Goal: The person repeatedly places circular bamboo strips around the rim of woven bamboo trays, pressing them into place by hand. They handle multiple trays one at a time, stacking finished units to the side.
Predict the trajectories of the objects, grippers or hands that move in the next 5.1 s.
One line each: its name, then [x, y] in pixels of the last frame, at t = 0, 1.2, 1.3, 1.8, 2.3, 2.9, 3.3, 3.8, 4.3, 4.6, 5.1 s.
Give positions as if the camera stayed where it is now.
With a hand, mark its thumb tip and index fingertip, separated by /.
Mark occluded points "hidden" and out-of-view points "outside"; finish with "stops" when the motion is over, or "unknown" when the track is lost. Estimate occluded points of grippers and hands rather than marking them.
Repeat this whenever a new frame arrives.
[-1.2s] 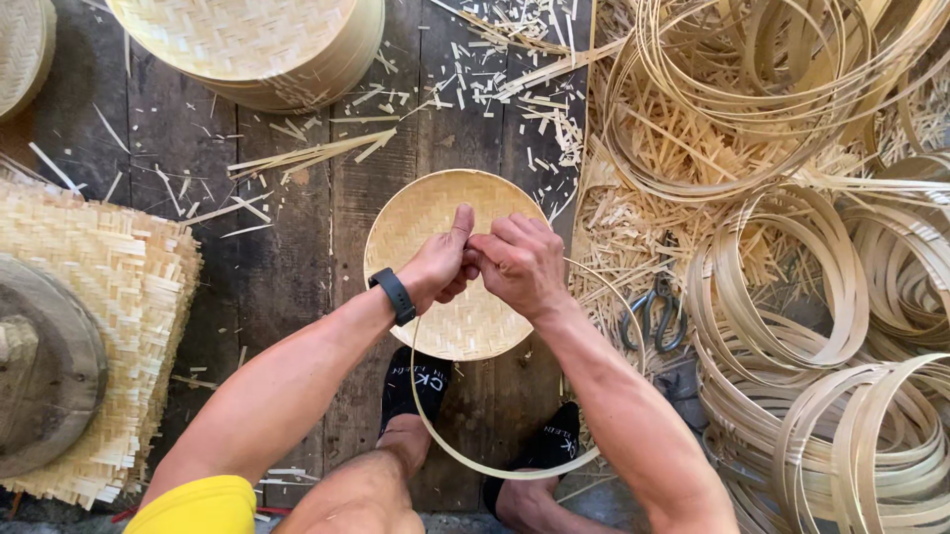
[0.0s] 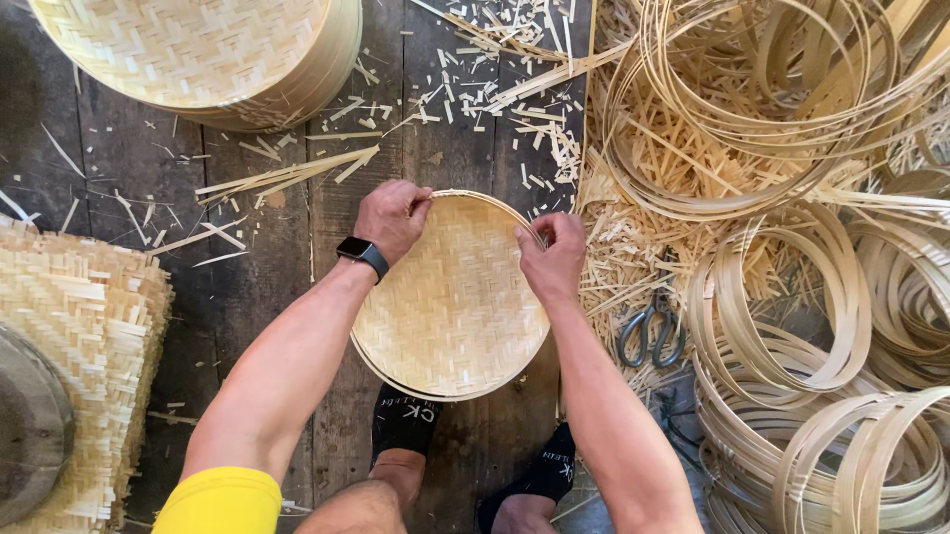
round woven bamboo tray: [450, 294] [444, 262] [450, 263] [438, 258] [439, 251] [440, 243] [442, 235] [442, 235] [448, 242] [448, 248] [447, 256]
thin bamboo rim hoop: [450, 295] [444, 265] [450, 264] [438, 260] [437, 252] [440, 244] [442, 237] [442, 235] [448, 244] [447, 249] [447, 256]
left hand: [431, 199]/[428, 195] [419, 197]/[406, 155] [402, 288]/[390, 257] [390, 357]/[379, 337] [392, 344]/[377, 337] [402, 351]/[382, 335] [398, 338]/[391, 329] [405, 338]/[393, 332] [409, 353]/[394, 332] [424, 355]/[403, 335] [425, 361]/[403, 340]
right hand: [527, 230]/[541, 226] [473, 337]/[478, 309] [477, 368]/[479, 348] [462, 364]/[471, 354] [471, 354]/[468, 350] [463, 352]/[461, 341] [500, 325]/[492, 323] [468, 336]/[478, 324] [495, 345]/[493, 336] [484, 205]/[520, 166] [422, 182]/[449, 144]

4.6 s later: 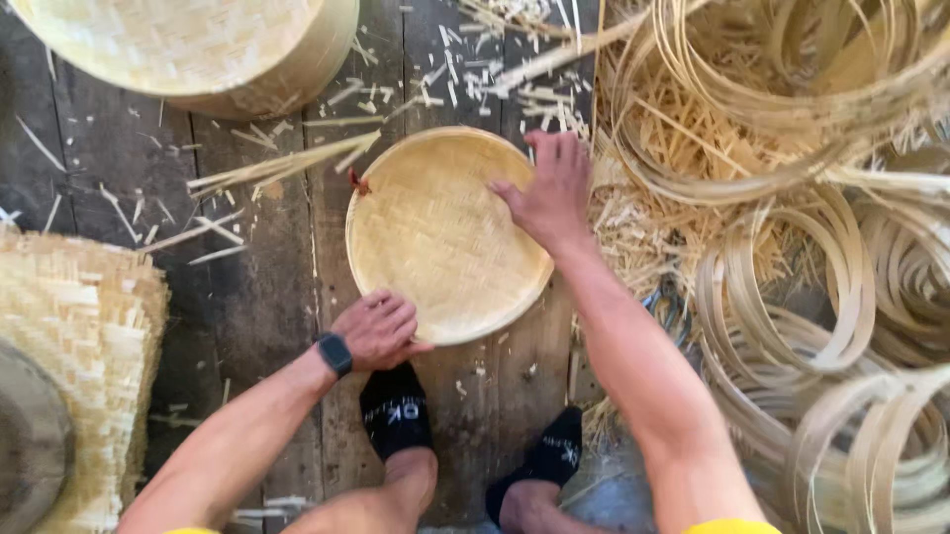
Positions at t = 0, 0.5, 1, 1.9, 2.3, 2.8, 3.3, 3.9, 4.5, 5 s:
round woven bamboo tray: [451, 234] [451, 242] [453, 243] [450, 239] [452, 231] [447, 224] stops
thin bamboo rim hoop: [451, 236] [451, 242] [453, 243] [450, 239] [452, 231] [447, 224] stops
left hand: [430, 344]/[407, 324] [431, 350]/[408, 329] [433, 348]/[409, 330] [451, 345]/[421, 330] [447, 343]/[426, 331] [442, 345]/[417, 333] [428, 325]/[415, 314] [429, 319]/[411, 316] [426, 335]/[416, 314] [422, 324]/[411, 318]
right hand: [488, 189]/[526, 148] [424, 166]/[451, 125] [382, 149]/[422, 135] [541, 188]/[561, 196] [482, 328]/[482, 312] [471, 335]/[474, 311] [458, 332]/[461, 320] [447, 328]/[457, 323] [463, 334]/[476, 318] [468, 335]/[487, 317]

